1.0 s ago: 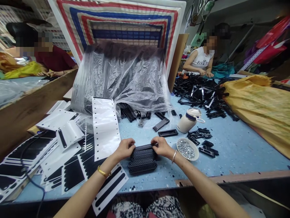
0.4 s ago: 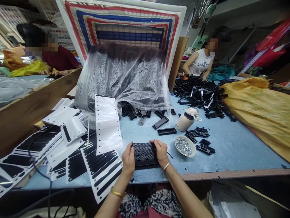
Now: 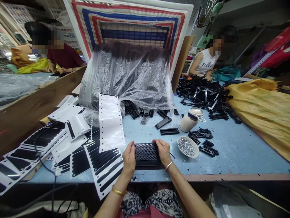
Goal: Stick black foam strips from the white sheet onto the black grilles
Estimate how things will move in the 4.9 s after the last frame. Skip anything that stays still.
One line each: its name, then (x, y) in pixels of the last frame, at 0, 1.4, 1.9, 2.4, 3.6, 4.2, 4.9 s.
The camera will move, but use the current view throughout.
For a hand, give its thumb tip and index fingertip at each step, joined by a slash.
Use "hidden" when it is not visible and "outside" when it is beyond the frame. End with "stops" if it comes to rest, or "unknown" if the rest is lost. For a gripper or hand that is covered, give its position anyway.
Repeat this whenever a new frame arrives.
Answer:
white backing sheet with black dots: (111, 122) (108, 203) outside (156, 207) (143, 195) stops
pinch of small silver nuts: hidden hidden hidden hidden (160, 145) (146, 147) (149, 147)
right hand: (156, 140)/(152, 142) (132, 206)/(129, 200) (165, 201)/(157, 193) (192, 152)/(189, 151) (162, 144)/(160, 146) (147, 150)/(145, 148) (151, 146)/(150, 146)

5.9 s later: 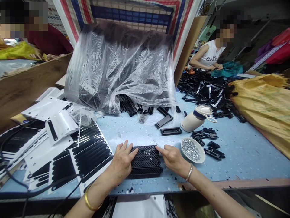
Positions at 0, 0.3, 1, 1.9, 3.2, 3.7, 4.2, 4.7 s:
left hand: (127, 157)/(139, 149) (126, 157)/(138, 149) (121, 157)/(133, 149) (123, 156)/(135, 149) (130, 152)/(134, 155) (131, 152)/(135, 155) (130, 152)/(135, 155) (130, 152)/(136, 153)
right hand: (164, 152)/(155, 148) (163, 151)/(154, 148) (162, 152)/(153, 150) (161, 152)/(154, 147) (157, 148)/(155, 148) (156, 147)/(157, 145) (155, 146)/(157, 147) (158, 145)/(158, 148)

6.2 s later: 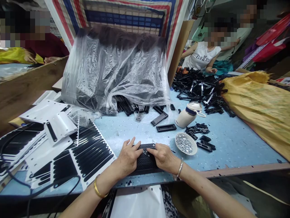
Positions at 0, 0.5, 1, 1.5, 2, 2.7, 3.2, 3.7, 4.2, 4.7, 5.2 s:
left hand: (134, 155)/(143, 151) (127, 157)/(138, 151) (121, 162)/(133, 153) (119, 164)/(133, 152) (120, 159)/(131, 153) (119, 164)/(133, 152) (119, 164)/(132, 151) (118, 163)/(132, 150) (122, 158)/(134, 151) stops
right hand: (156, 153)/(147, 150) (162, 154)/(152, 150) (164, 155)/(153, 150) (163, 157)/(152, 151) (158, 158)/(151, 154) (162, 156)/(151, 151) (162, 155)/(151, 151) (161, 155)/(151, 152) (158, 151)/(152, 152) stops

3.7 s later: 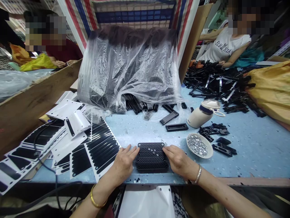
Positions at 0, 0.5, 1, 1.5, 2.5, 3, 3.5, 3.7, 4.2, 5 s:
left hand: (127, 160)/(140, 148) (131, 156)/(142, 149) (131, 157)/(142, 149) (130, 157)/(142, 148) (132, 156)/(143, 147) (132, 156)/(142, 147) (135, 152)/(142, 149) (136, 150)/(141, 151) (136, 150)/(138, 151) (138, 151)/(136, 159)
right hand: (171, 155)/(160, 151) (167, 151)/(160, 151) (168, 151)/(161, 150) (168, 152)/(161, 151) (163, 150)/(162, 150) (165, 150)/(162, 148) (165, 143)/(163, 144) (161, 145)/(159, 145) (165, 144)/(163, 144) (165, 149)/(162, 150)

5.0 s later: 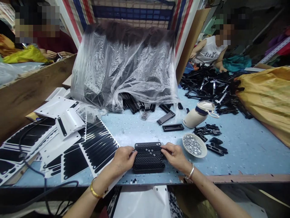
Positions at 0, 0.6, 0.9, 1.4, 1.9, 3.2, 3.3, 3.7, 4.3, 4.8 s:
left hand: (136, 151)/(133, 159) (135, 154)/(135, 160) (136, 155)/(136, 157) (136, 156)/(134, 143) (135, 150)/(138, 149) (147, 154)/(147, 158) (149, 154)/(148, 158) (139, 148)/(142, 149) (135, 150)/(138, 149) (133, 151)/(138, 149)
right hand: (162, 149)/(159, 150) (163, 152)/(161, 152) (165, 154)/(163, 154) (166, 155)/(166, 154) (164, 150)/(161, 146) (156, 155)/(154, 158) (155, 156)/(152, 158) (163, 148)/(160, 150) (165, 150)/(159, 149) (167, 151)/(159, 147)

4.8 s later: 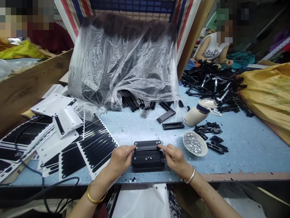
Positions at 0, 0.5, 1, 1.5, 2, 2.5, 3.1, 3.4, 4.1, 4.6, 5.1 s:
left hand: (132, 150)/(137, 147) (129, 152)/(138, 148) (127, 153)/(137, 148) (126, 154)/(137, 149) (130, 154)/(139, 150) (130, 154)/(139, 149) (130, 152)/(136, 150) (130, 158)/(133, 158) (128, 162)/(135, 161) (124, 165)/(136, 155) (125, 161)/(136, 150)
right hand: (167, 149)/(158, 146) (169, 152)/(159, 147) (169, 154)/(160, 149) (169, 155)/(158, 149) (168, 155)/(157, 151) (168, 151)/(158, 150) (158, 143)/(156, 145) (158, 146)/(156, 148) (160, 153)/(158, 157) (165, 158)/(157, 154) (165, 159)/(157, 154)

